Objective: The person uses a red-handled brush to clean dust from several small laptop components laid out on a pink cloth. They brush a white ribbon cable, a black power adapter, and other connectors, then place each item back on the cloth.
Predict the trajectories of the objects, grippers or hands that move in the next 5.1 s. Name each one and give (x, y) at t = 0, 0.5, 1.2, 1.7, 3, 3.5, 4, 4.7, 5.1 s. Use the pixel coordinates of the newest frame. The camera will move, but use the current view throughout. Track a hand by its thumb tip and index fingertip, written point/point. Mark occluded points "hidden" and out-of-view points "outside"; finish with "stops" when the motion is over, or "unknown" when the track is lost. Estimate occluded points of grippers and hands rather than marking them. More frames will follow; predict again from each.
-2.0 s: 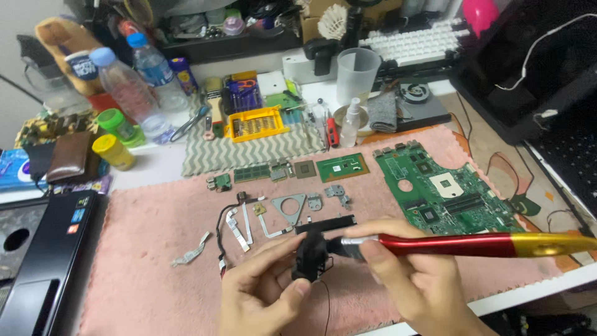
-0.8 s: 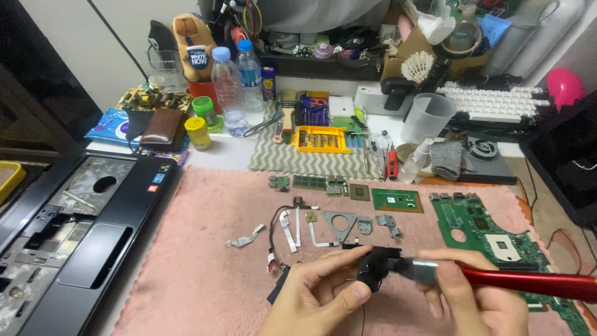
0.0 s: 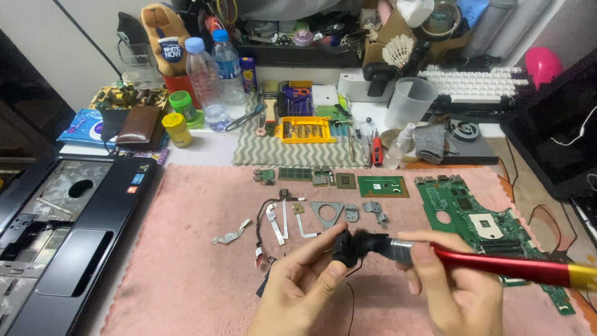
red-handled brush: (471, 262) (477, 262) (491, 267) (492, 269) (483, 293) (471, 292) (496, 317) (484, 303) (482, 293)
black laptop speaker with connector cable: (345, 250) (351, 258) (362, 265) (370, 274) (355, 269) (350, 265) (349, 284) (349, 295) (356, 293)
left hand: (341, 267)/(345, 227) (345, 271)/(350, 233) (359, 283)/(362, 237) (366, 296)/(362, 234) (347, 282)/(315, 199) (348, 283)/(331, 207) (354, 310)/(327, 225) (360, 315)/(331, 249) (362, 313)/(334, 244)
right hand: (422, 251)/(398, 244) (425, 249)/(399, 244) (438, 253)/(411, 246) (435, 262)/(410, 259) (422, 294)/(395, 271) (420, 297)/(388, 274) (432, 314)/(412, 302) (404, 301)/(406, 309) (424, 283)/(405, 288)

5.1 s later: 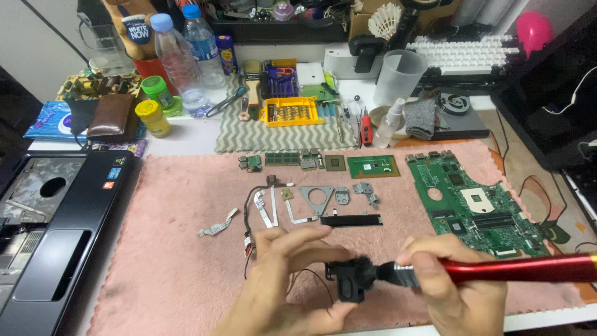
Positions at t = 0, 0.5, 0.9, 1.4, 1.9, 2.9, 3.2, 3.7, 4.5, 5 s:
red-handled brush: (476, 271) (473, 279) (478, 274) (490, 259) (466, 292) (486, 281) (492, 277) (486, 269) (481, 279) (488, 273)
black laptop speaker with connector cable: (347, 280) (340, 269) (329, 256) (326, 252) (327, 251) (327, 248) (342, 246) (348, 263) (340, 261) (353, 261)
left hand: (354, 300)/(322, 231) (354, 296)/(315, 222) (342, 280)/(314, 215) (330, 269)/(320, 241) (323, 255)/(318, 242) (332, 259)/(328, 230) (337, 276)/(336, 229) (345, 291)/(334, 221) (343, 283)/(343, 240) (357, 283)/(363, 240)
right hand: (417, 264)/(398, 270) (407, 261)/(392, 269) (399, 262)/(380, 267) (433, 255)/(422, 233) (388, 268)/(377, 262) (395, 259)/(383, 246) (400, 252)/(392, 244) (397, 255)/(387, 253) (383, 260)/(374, 259) (390, 262)/(383, 266)

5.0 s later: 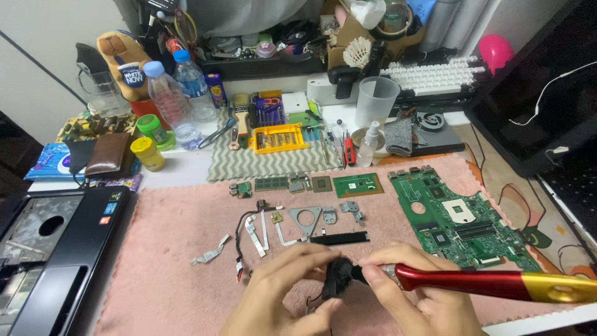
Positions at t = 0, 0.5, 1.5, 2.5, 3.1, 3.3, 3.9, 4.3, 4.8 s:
red-handled brush: (457, 281) (460, 305) (443, 317) (448, 296) (459, 312) outside outside (415, 330) (436, 321)
black laptop speaker with connector cable: (334, 279) (343, 298) (347, 304) (348, 304) (334, 294) (320, 294) (320, 292) (316, 291) (309, 286)
left hand: (339, 300)/(342, 258) (347, 311)/(347, 275) (349, 322)/(342, 283) (351, 318)/(345, 278) (347, 317)/(321, 274) (338, 315)/(304, 279) (332, 309)/(298, 282) (332, 315)/(296, 280) (304, 305)/(303, 258)
right hand: (369, 277)/(364, 282) (391, 300)/(382, 295) (381, 312)/(372, 298) (381, 299)/(372, 294) (407, 301)/(401, 275) (372, 334)/(374, 305) outside/(360, 312) (363, 323)/(359, 300) (386, 319)/(375, 289)

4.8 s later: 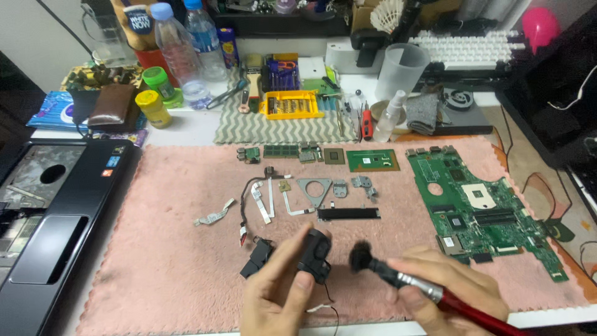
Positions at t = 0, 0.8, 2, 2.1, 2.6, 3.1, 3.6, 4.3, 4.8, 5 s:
red-handled brush: (452, 302) (414, 321) (498, 280) (489, 275) (495, 295) (460, 266) (455, 271) (481, 282) (483, 321) (481, 309)
black laptop speaker with connector cable: (314, 256) (325, 261) (338, 264) (336, 263) (330, 254) (351, 269) (350, 275) (344, 269) (335, 267) (337, 262)
left hand: (308, 274)/(310, 227) (310, 278)/(328, 239) (332, 261)/(340, 240) (331, 260)/(340, 241) (322, 253)/(334, 234) (346, 264)/(356, 238) (359, 290)/(370, 260) (353, 296)/(339, 234) (341, 288)/(330, 227) (343, 283)/(332, 226)
right hand: (397, 295)/(386, 265) (371, 306)/(370, 279) (423, 254)/(406, 242) (412, 258)/(394, 261) (404, 273)/(388, 272) (407, 264)/(385, 261) (404, 267)/(382, 255) (399, 271)/(383, 268) (398, 284)/(383, 275) (393, 283)/(380, 277)

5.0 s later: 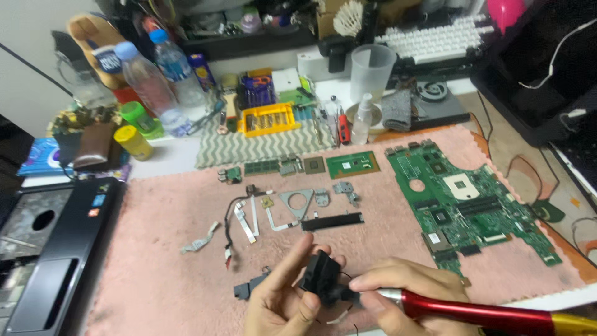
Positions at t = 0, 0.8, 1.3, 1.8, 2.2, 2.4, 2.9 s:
red-handled brush: (452, 311) (438, 304) (444, 309) (490, 246) (471, 236) (460, 233) (456, 242)
black laptop speaker with connector cable: (321, 274) (318, 280) (319, 279) (365, 251) (367, 257) stops
left hand: (318, 298)/(309, 239) (330, 302)/(316, 256) (335, 293)/(320, 255) (365, 267)/(370, 221) (293, 270)/(301, 245) (268, 279)/(270, 262) (316, 272)/(326, 258)
right hand: (366, 294)/(355, 287) (376, 297)/(362, 284) (371, 286)/(360, 284) (438, 228)/(424, 227) (422, 219)/(410, 222) (410, 221)/(402, 221) (389, 257)/(388, 265)

